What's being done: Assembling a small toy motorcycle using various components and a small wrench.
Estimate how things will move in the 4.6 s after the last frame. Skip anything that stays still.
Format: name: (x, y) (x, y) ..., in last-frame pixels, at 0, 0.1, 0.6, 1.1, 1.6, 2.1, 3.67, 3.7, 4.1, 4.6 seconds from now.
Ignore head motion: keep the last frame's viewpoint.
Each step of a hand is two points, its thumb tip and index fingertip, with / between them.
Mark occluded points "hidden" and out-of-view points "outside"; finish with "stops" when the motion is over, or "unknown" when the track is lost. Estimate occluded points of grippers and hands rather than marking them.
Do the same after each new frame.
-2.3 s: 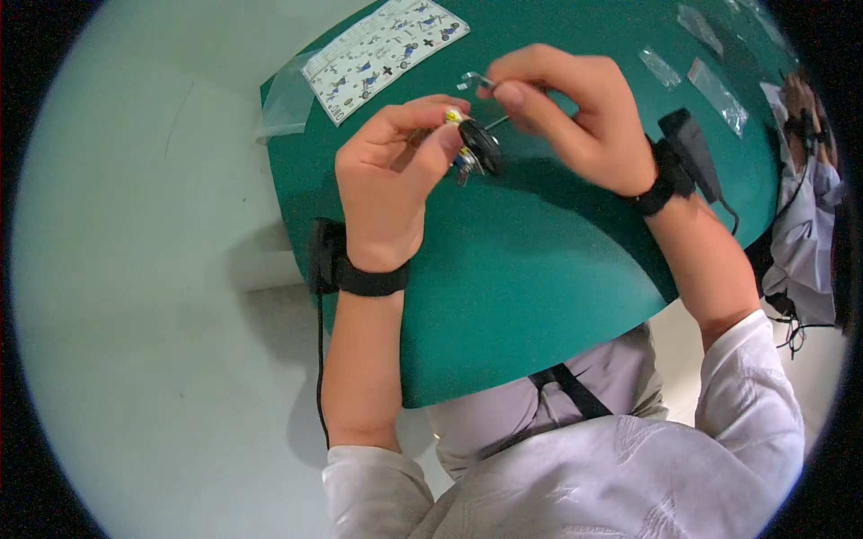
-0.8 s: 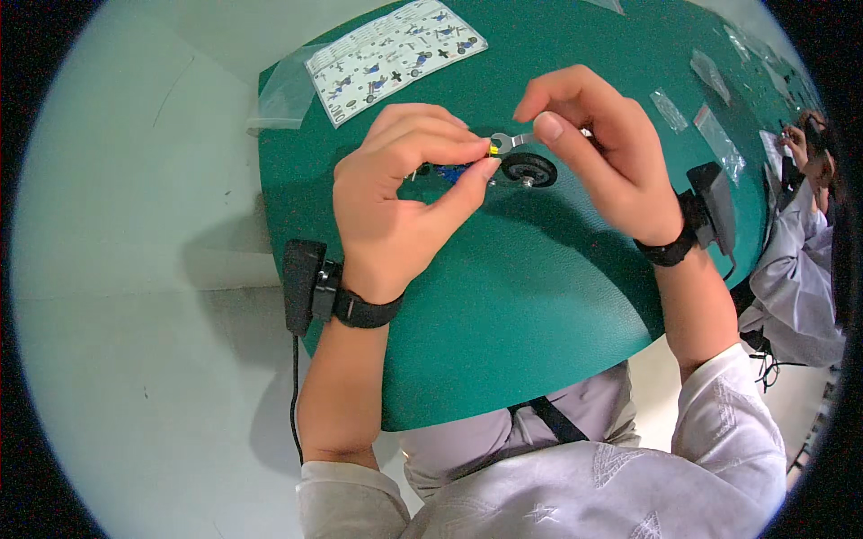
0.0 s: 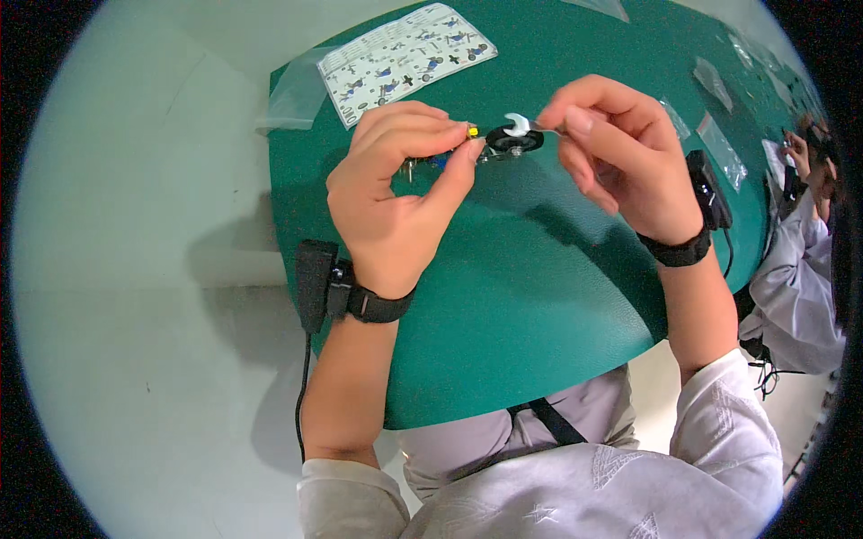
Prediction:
blue and silver toy motorcycle: (465, 152) (455, 148) (448, 147) (452, 145) (417, 142) (440, 144) (441, 142) (442, 140) (443, 135) (449, 136)
small silver wrench: (537, 127) (533, 135) (499, 143) (500, 145) (520, 131) (515, 117) (508, 119) (508, 118) (511, 116) (516, 112)
left hand: (462, 148)/(456, 139) (454, 143)/(447, 135) (450, 146)/(445, 133) (452, 149)/(453, 136) (431, 137)/(416, 117) (453, 136)/(444, 122) (437, 161)/(414, 135) (438, 161)/(412, 136) (444, 142)/(422, 120) (457, 148)/(438, 134)
right hand: (581, 116)/(542, 127) (575, 125)/(531, 134) (544, 134)/(536, 110) (542, 135)/(531, 108) (563, 123)/(521, 89) (523, 116)/(513, 108) (524, 119)/(516, 103) (526, 119)/(519, 105) (525, 115)/(526, 107) (535, 110)/(536, 105)

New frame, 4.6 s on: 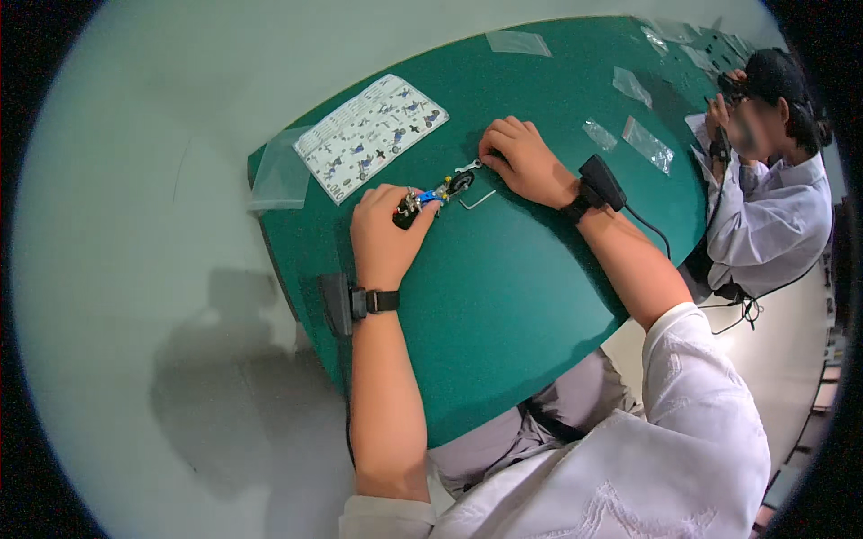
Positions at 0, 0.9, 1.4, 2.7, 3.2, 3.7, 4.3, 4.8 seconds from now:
blue and silver toy motorcycle: (430, 198) (428, 201) (428, 201) (428, 201) (428, 201) (428, 201) (420, 194) (377, 172)
small silver wrench: (473, 164) (473, 156) (476, 149) (451, 155) (444, 151) (446, 147) (449, 143) (440, 124)
left hand: (434, 206)/(416, 197) (436, 207)/(397, 171) (366, 169)/(386, 175) (366, 160)/(395, 175) (416, 189)/(420, 206) (438, 230)/(431, 178) (427, 213)/(423, 187) (380, 168)/(375, 150)
right hand: (489, 159)/(489, 155) (484, 156)/(483, 151) (486, 148)/(485, 144) (452, 153)/(445, 159) (453, 133)/(438, 149) (455, 116)/(447, 142) (453, 110)/(449, 137) (454, 119)/(436, 120)

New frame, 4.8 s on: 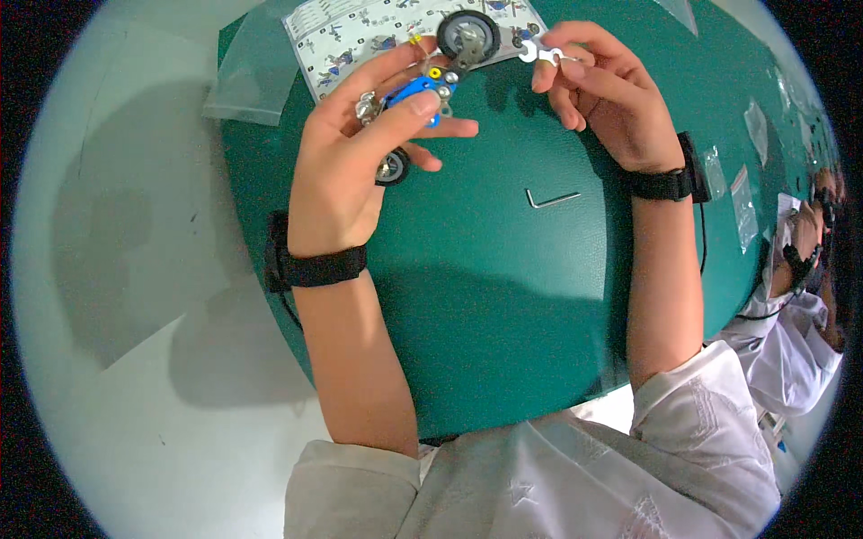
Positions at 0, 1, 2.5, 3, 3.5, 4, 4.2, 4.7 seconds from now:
blue and silver toy motorcycle: (418, 94) (434, 96) (439, 89) (439, 97) (437, 117) (441, 113) stops
small silver wrench: (550, 55) (532, 47) (520, 50) (520, 55) (515, 65) (526, 75) stops
left hand: (427, 96)/(424, 51) (444, 102)/(443, 50) (451, 87)/(449, 48) (452, 88)/(452, 52) (436, 108)/(442, 65) (439, 111)/(445, 59) (444, 107)/(447, 58) (447, 98)/(449, 55)
right hand: (576, 61)/(544, 44) (559, 50)/(539, 36) (533, 47)/(514, 76) (529, 51)/(513, 82) (523, 60)/(513, 94) (533, 72)/(519, 102) (532, 69)/(522, 104) (529, 64)/(522, 114)

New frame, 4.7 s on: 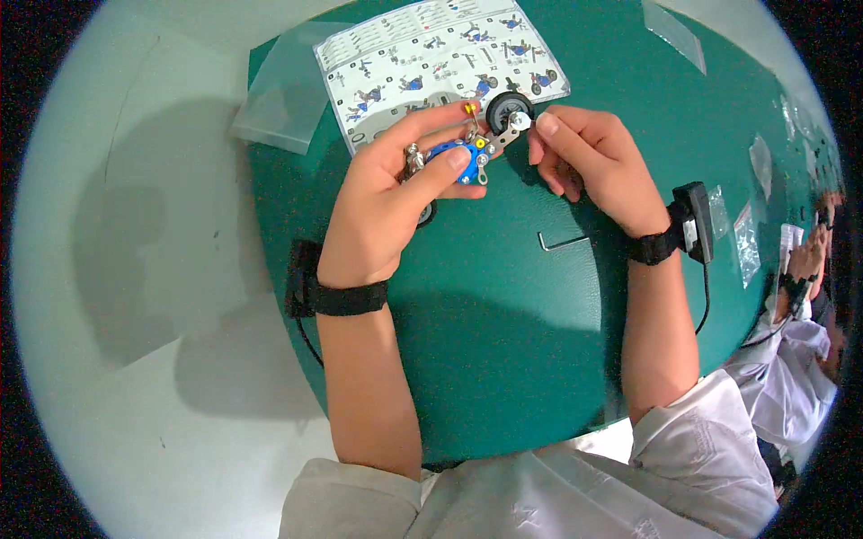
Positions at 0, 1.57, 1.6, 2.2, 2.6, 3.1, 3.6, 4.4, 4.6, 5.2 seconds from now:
blue and silver toy motorcycle: (461, 158) (465, 168) (464, 169) (463, 179) (461, 177) (449, 181) (463, 176) (461, 180) (461, 177) (454, 152)
small silver wrench: (537, 123) (552, 116) (551, 120) (548, 138) (549, 136) (534, 139) (547, 140) (554, 139) (550, 136) (518, 117)
left hand: (466, 150)/(469, 107) (462, 156)/(473, 120) (463, 156)/(474, 120) (467, 172)/(478, 134) (464, 170)/(473, 132) (456, 175)/(462, 136) (466, 171)/(473, 131) (466, 177)/(475, 133) (466, 176)/(473, 133) (456, 148)/(453, 103)
right hand: (541, 117)/(535, 163) (548, 115)/(544, 129) (551, 117)/(545, 129) (539, 134)/(548, 147) (541, 130)/(544, 145) (528, 136)/(531, 153) (540, 133)/(543, 154) (546, 130)/(548, 148) (539, 129)/(541, 148) (519, 115)/(521, 174)

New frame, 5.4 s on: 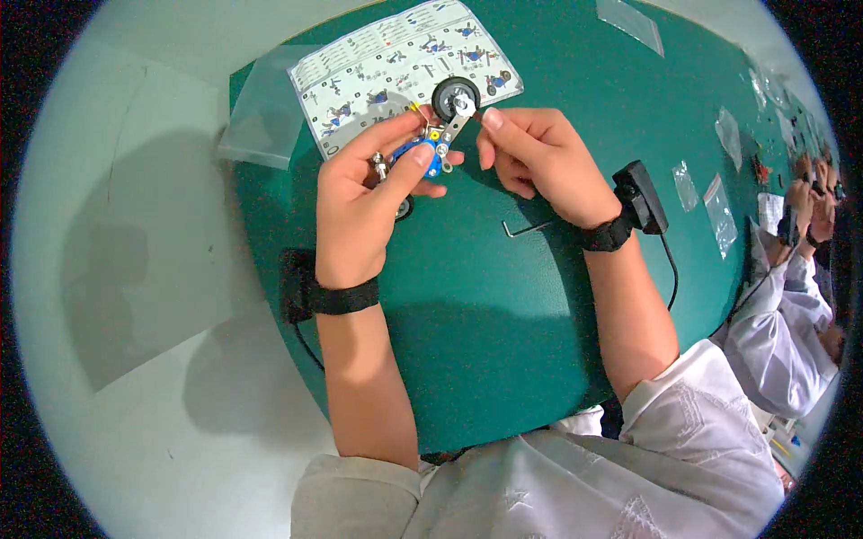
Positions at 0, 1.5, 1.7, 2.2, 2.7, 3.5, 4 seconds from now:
blue and silver toy motorcycle: (425, 155) (423, 186) (424, 190) (432, 204) (423, 203) (406, 170) (420, 171)
small silver wrench: (484, 115) (506, 142) (505, 141) (510, 153) (494, 151) (481, 121) (502, 118)
left hand: (423, 148)/(421, 112) (429, 183)/(435, 150) (430, 185)/(436, 159) (439, 197)/(449, 170) (428, 194)/(438, 164) (404, 162)/(402, 130) (417, 160)/(424, 132)
right hand: (486, 113)/(484, 167) (495, 146)/(500, 153) (495, 147)/(504, 153) (495, 162)/(505, 160) (478, 153)/(504, 160) (475, 115)/(475, 144) (503, 96)/(492, 108)

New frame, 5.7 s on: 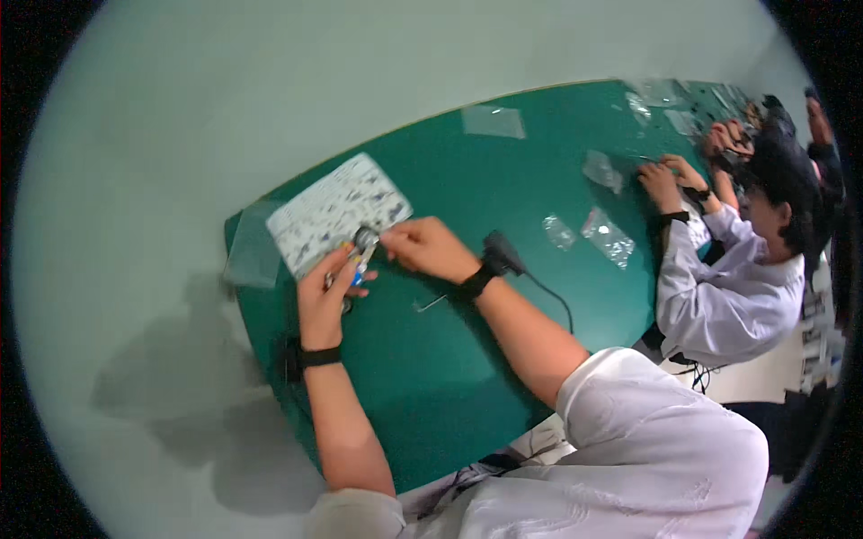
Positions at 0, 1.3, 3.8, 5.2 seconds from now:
small silver wrench: (384, 240) (391, 279) (391, 279) (386, 219)
right hand: (382, 239)/(393, 256) (396, 235)/(399, 231) (531, 201)/(475, 142) (390, 218)/(388, 220)

